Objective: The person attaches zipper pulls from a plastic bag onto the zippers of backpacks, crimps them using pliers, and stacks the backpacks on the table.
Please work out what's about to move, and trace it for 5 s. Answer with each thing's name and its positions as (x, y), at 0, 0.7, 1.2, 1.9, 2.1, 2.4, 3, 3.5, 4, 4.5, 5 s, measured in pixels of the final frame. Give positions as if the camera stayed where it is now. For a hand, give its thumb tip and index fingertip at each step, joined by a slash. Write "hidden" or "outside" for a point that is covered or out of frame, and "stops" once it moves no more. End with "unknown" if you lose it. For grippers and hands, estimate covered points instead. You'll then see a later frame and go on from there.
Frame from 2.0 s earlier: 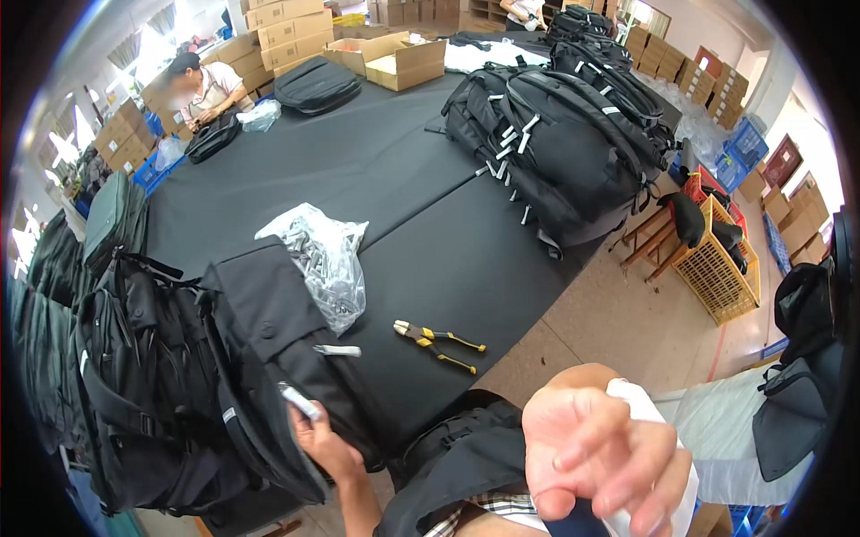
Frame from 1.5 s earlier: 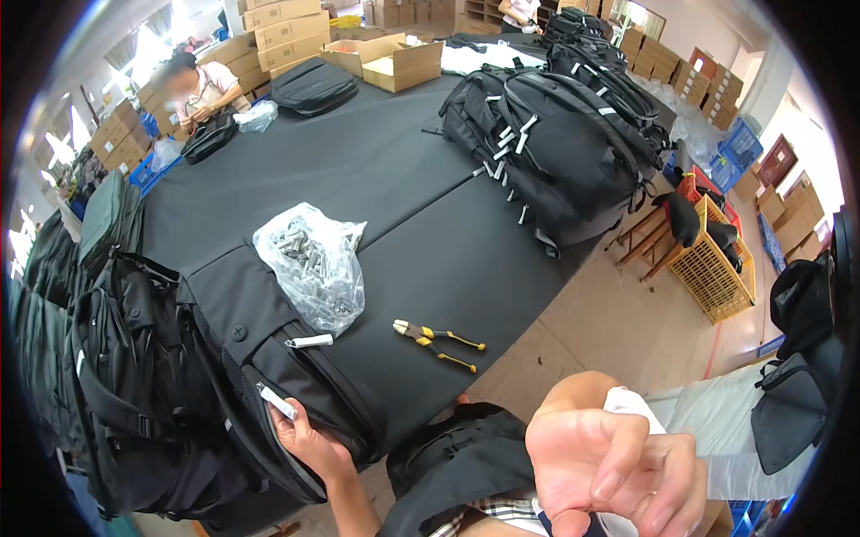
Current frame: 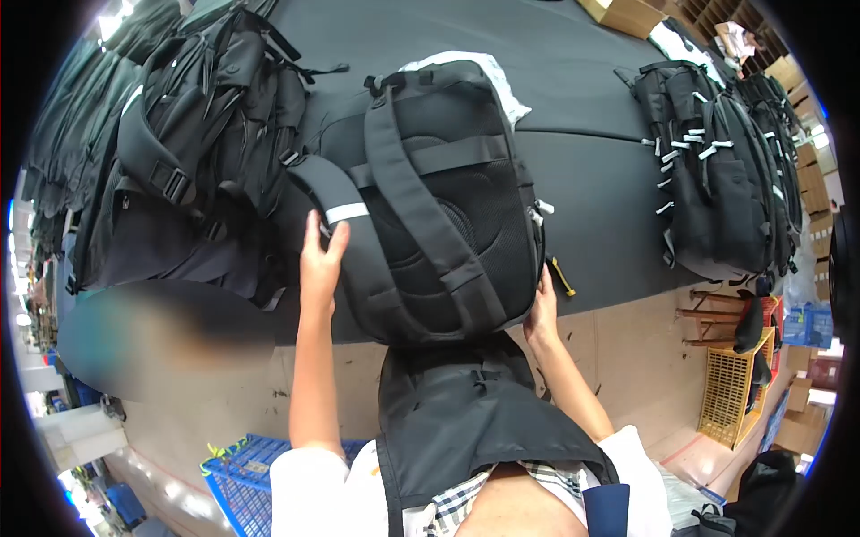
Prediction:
black backpack: (430, 208) (438, 204) (693, 112) (775, 150) (768, 147) (768, 142) (756, 129) stops
black backpack: (181, 128) (181, 128) (181, 128) (181, 128) (181, 128) (181, 128) (181, 128) (170, 143) (178, 223) (399, 214) (386, 216)
yellow and black pliers: (560, 277) (560, 277) (560, 277) (560, 277) (560, 277) (560, 277) (560, 277) (545, 239) (547, 250) stops
left hand: (345, 224)/(312, 206) (361, 223)/(355, 218) (731, 80)/(703, 50) (769, 182)/(754, 145) (763, 193)/(756, 162) (615, 175)/(609, 146) (156, 173)/(112, 155) (130, 210)/(102, 209) unknown
right hand: (529, 287)/(539, 261) (565, 265)/(565, 248) (804, 238)/(789, 211) (792, 194)/(803, 210) (791, 193)/(801, 206) (792, 199)/(802, 208) (552, 246)/(543, 224) (527, 266)/(520, 238) (507, 181)/(518, 119) (617, 286)/(641, 252) (529, 225)/(534, 176)

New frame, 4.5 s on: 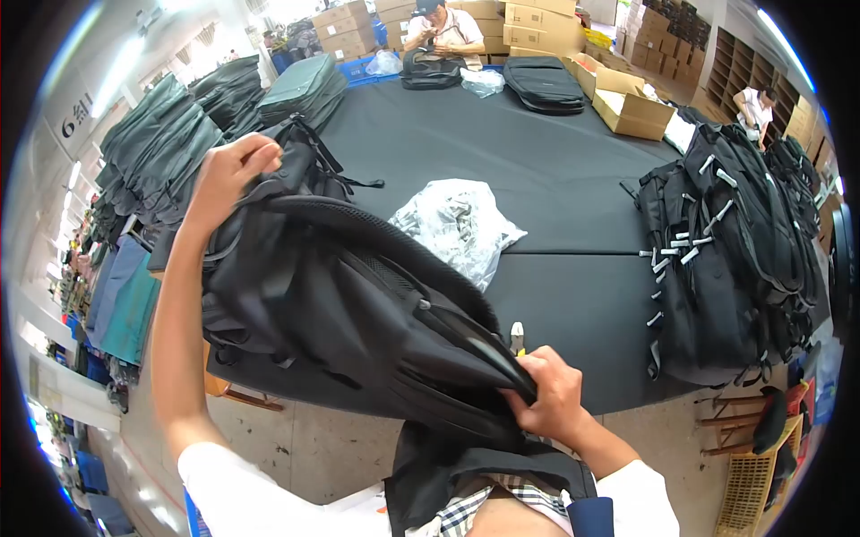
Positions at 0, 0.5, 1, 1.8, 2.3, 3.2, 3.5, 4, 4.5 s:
black backpack: (370, 315) (367, 315) (375, 331) (368, 341) (365, 339) (361, 341) (366, 334) (368, 327) (367, 345)
left hand: (271, 152)/(271, 157) (307, 227)/(297, 202) (338, 236)/(320, 216) (304, 224)/(291, 216) (305, 225)/(291, 222) (304, 224)/(295, 215) (293, 221)/(298, 221) (291, 224)/(294, 220) (300, 227)/(301, 212)
right hand: (504, 386)/(514, 357) (413, 330)/(415, 298) (394, 389)/(390, 350) (347, 300)/(346, 300) (304, 327)/(305, 321) (357, 300)/(345, 292) (319, 243)/(307, 232) (316, 232)/(319, 227) (313, 248)/(315, 243)

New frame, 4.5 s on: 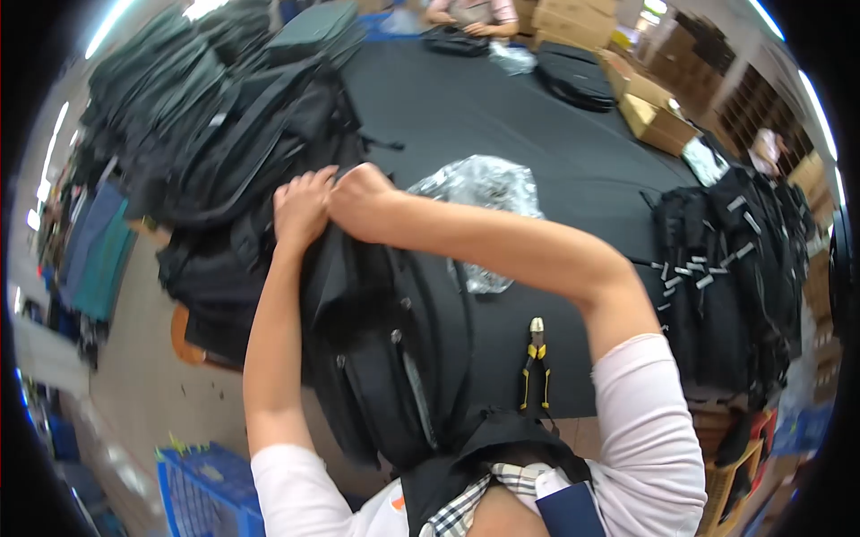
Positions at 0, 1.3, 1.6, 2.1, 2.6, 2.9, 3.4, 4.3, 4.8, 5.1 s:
black backpack: (383, 329) (389, 313) (375, 318) (353, 311) (358, 295) (359, 298) (356, 299) (390, 288) (384, 283) (361, 296)
left hand: (330, 188)/(331, 170) (366, 411)/(358, 395) (348, 408)/(347, 393) (323, 381)/(347, 360) (330, 351)/(338, 335) (332, 351)/(345, 333) (320, 342)/(324, 326) (334, 337)/(352, 315) (331, 339)/(352, 318) (330, 340)/(337, 328)
right hand: (349, 217)/(351, 211) (471, 308)/(468, 285) (512, 217)/(507, 212) (503, 197)/(500, 191) (495, 212)/(501, 198) (497, 221)/(500, 207) (508, 212)/(503, 210) (505, 244)/(497, 238) (507, 214)/(505, 207) (507, 212)/(504, 208)

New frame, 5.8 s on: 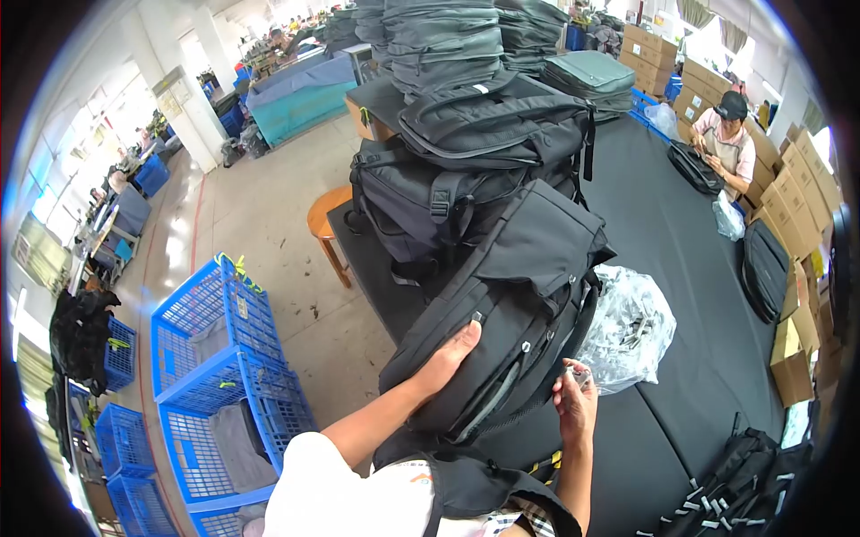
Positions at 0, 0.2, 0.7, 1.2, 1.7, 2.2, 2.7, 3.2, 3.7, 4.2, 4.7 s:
black backpack: (504, 315) (503, 320) (489, 339) (518, 340) (523, 343) (526, 342) (525, 338) (527, 342) (530, 346) (533, 342) (535, 349)
white-wrapped zipper pull: hidden hidden (534, 387) (585, 393) (591, 389) (575, 394) (581, 381) (591, 389) stops
white-wrapped zipper pull: hidden hidden hidden hidden hidden hidden hidden (595, 403) (602, 360) (608, 321) (595, 351)
left hand: (474, 323)/(482, 318) (473, 330)/(481, 326) (483, 342)/(500, 339) (489, 337)/(498, 343) (493, 348)/(508, 358) (489, 346)/(505, 359) (489, 344)/(502, 346) (489, 347)/(505, 350) (494, 356)/(508, 364) (495, 359)/(509, 363) (499, 365)/(514, 373)
right hand: (569, 373)/(568, 364) (567, 376)/(560, 368) (546, 363)/(548, 358) (567, 376)/(572, 370) (563, 371)/(569, 367) (558, 384)/(563, 374) (562, 373)/(567, 359) (592, 393)/(602, 388) (604, 359)/(592, 337) (600, 328)/(602, 315) (601, 368)/(603, 351)

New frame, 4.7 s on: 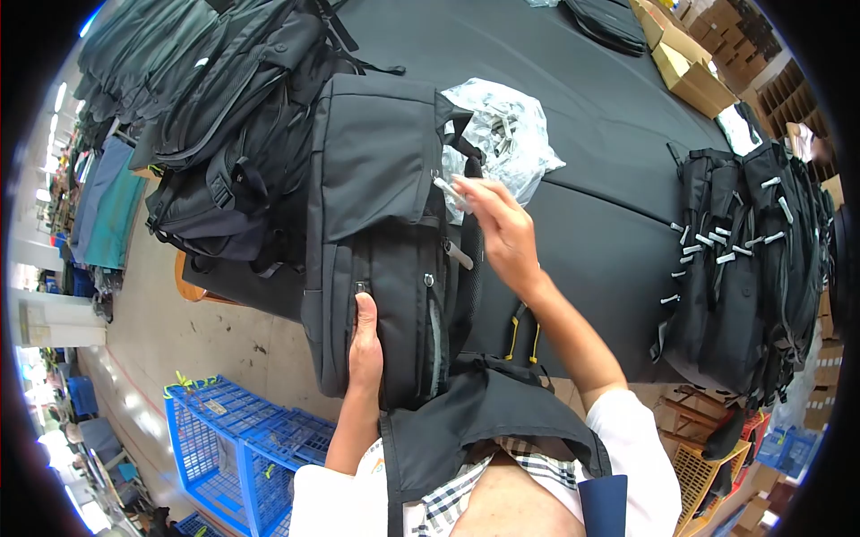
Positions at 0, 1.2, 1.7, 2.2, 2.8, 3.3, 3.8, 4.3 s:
black backpack: (386, 242) (397, 236) (383, 260) (367, 247) (406, 246) (425, 255) (407, 263) (395, 259)
yellow and black pliers: (524, 320) (524, 320) (524, 320) (524, 320) (524, 320) (524, 320) (533, 307) (560, 339)
white-wrapped zipper pull: (450, 192) (480, 211) stops
white-wrapped zipper pull: hidden hidden (428, 285) (425, 294) (408, 338) (389, 333) stops
left hand: (359, 292)/(393, 279) (381, 312)/(400, 282) (406, 317)/(410, 293) (420, 323)/(419, 304) (426, 334)/(437, 314) (391, 325)/(422, 306) (378, 310)/(406, 295) (404, 318)/(418, 294)
right hand: (474, 202)/(460, 185) (524, 284)/(538, 274) (423, 290)/(426, 284) (411, 295)/(414, 292) (422, 366)/(423, 320) (460, 382)/(466, 333) (510, 337)/(536, 306) (525, 394)/(543, 344)

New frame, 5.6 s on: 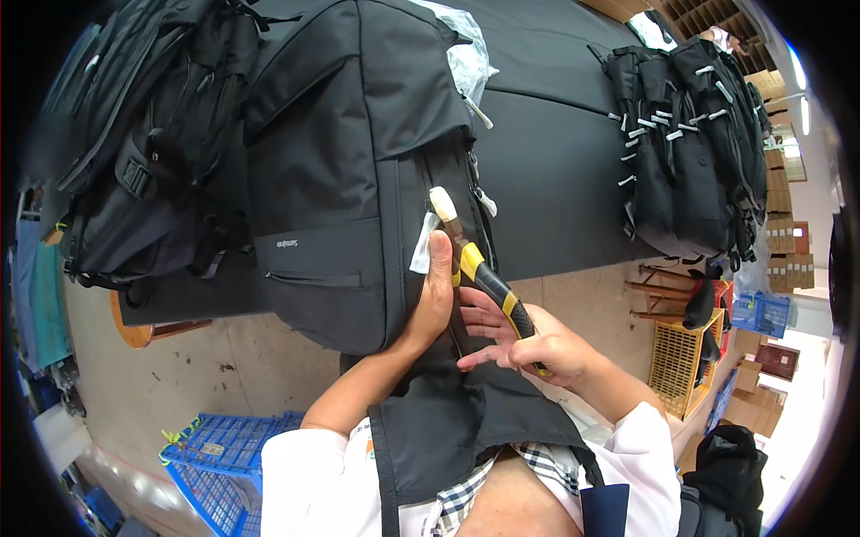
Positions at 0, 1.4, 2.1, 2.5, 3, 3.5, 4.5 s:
black backpack: (363, 175) (338, 177) (355, 165) (352, 164) (349, 165) (344, 164) (398, 143)
yellow and black pliers: (473, 268) (488, 307) (477, 254) (471, 256) (464, 263) (463, 296) (508, 214)
left hand: (441, 230)/(466, 239) (427, 224)/(421, 197) (414, 217)/(433, 217) (406, 225)/(429, 225) (400, 222)/(412, 221) (389, 211)/(371, 204) (439, 220)/(395, 199)
right hand: (505, 361)/(463, 297) (534, 390)/(479, 333) (516, 343)/(467, 288) (500, 335)/(460, 293) (496, 346)/(445, 311) (515, 380)/(453, 323) (573, 272)/(502, 240)

